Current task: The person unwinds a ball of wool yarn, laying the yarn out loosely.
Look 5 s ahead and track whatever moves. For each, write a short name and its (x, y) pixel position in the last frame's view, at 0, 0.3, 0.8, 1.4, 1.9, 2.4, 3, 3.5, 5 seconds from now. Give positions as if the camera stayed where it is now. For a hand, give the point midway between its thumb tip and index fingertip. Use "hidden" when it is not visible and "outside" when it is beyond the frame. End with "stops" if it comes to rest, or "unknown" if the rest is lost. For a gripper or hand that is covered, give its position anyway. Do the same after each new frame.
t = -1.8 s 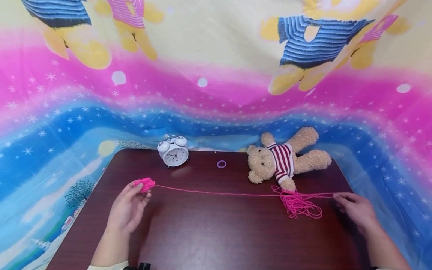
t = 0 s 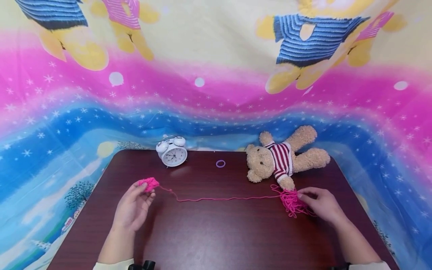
pink wool yarn ball: (150, 184) (155, 184) (163, 183) (172, 180) (182, 180) (192, 183) (201, 186) (202, 188) (191, 183)
left hand: (144, 181) (149, 180) (157, 179) (166, 176) (177, 176) (185, 179) (195, 183) (196, 184) (184, 182)
right hand: (293, 194) (285, 192) (271, 190) (250, 189) (232, 190) (218, 192) (206, 193) (204, 195) (229, 194)

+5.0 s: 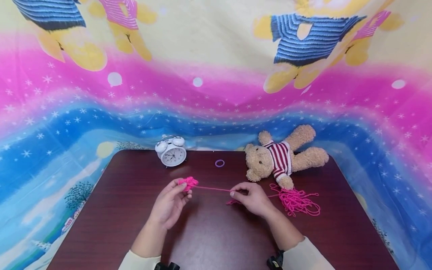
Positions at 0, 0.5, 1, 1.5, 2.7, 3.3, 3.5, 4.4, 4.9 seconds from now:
pink wool yarn ball: (190, 183) (185, 185) (179, 184) (177, 185) (168, 187) (155, 187) (151, 187) (125, 189) (108, 190)
left hand: (183, 181) (177, 182) (172, 182) (169, 181) (159, 182) (146, 183) (142, 184) (115, 186) (99, 187)
right hand: (228, 193) (240, 190) (253, 189) (264, 187) (296, 184) (314, 186) (319, 188) (332, 192) (331, 195)

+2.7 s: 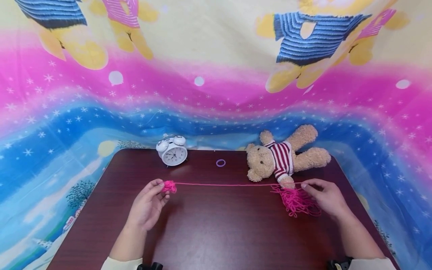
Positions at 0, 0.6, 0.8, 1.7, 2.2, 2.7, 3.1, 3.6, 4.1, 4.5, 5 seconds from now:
pink wool yarn ball: (169, 187) (156, 186) (152, 186) (126, 188) (109, 189) (123, 188) (134, 187) (147, 186) (158, 184) (166, 182) (176, 182)
left hand: (160, 182) (147, 182) (143, 183) (116, 186) (100, 186) (114, 186) (126, 184) (138, 181) (151, 181) (159, 180) (169, 179)
right hand: (298, 184) (316, 187) (321, 189) (334, 193) (333, 196) (318, 194) (301, 192) (289, 192) (284, 191) (273, 188) (253, 186)

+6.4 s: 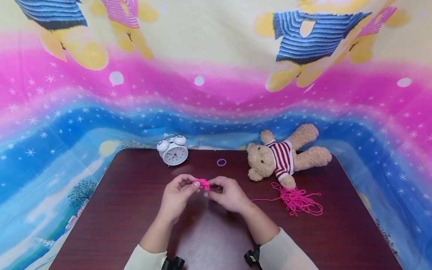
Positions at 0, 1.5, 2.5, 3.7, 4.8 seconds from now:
pink wool yarn ball: (203, 184) (191, 179) (179, 180) (168, 185) (148, 185)
left hand: (194, 182) (184, 182) (171, 182) (158, 183) (139, 185)
right hand: (202, 189) (222, 189) (247, 185) (280, 185) (312, 187)

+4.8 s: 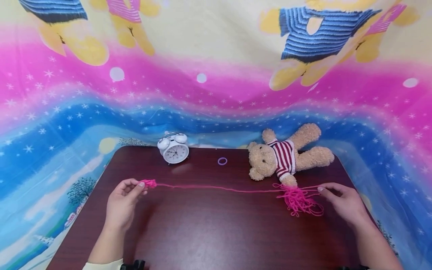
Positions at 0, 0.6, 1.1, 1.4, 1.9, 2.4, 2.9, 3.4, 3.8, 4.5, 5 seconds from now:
pink wool yarn ball: (149, 184) (130, 185) (117, 186) (121, 186) (139, 182) (155, 181) (168, 181) (177, 181) (188, 183) (199, 182) (202, 182)
left hand: (140, 183) (121, 184) (107, 184) (111, 184) (129, 180) (146, 178) (157, 178) (166, 178) (177, 179) (188, 179) (192, 178)
right hand: (314, 187) (325, 189) (336, 191) (330, 191) (304, 191) (295, 188) (280, 184) (261, 184) (247, 183) (223, 187) (208, 188)

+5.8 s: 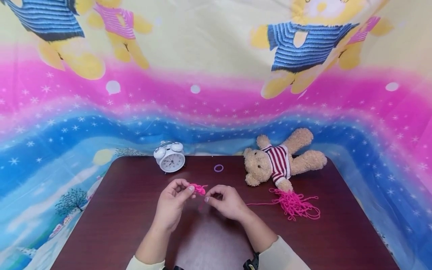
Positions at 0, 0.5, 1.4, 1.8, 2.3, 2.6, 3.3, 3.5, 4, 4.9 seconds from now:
pink wool yarn ball: (199, 190) (197, 190) (186, 189) (182, 190) (176, 188) (172, 187) (166, 188) (162, 189) (155, 190) (145, 189)
left hand: (188, 186) (187, 187) (177, 188) (171, 187) (165, 188) (161, 187) (155, 187) (152, 187) (144, 186) (132, 186)
right hand: (202, 197) (202, 198) (226, 194) (237, 193) (250, 193) (257, 192) (282, 189) (288, 189) (304, 191) (309, 195)

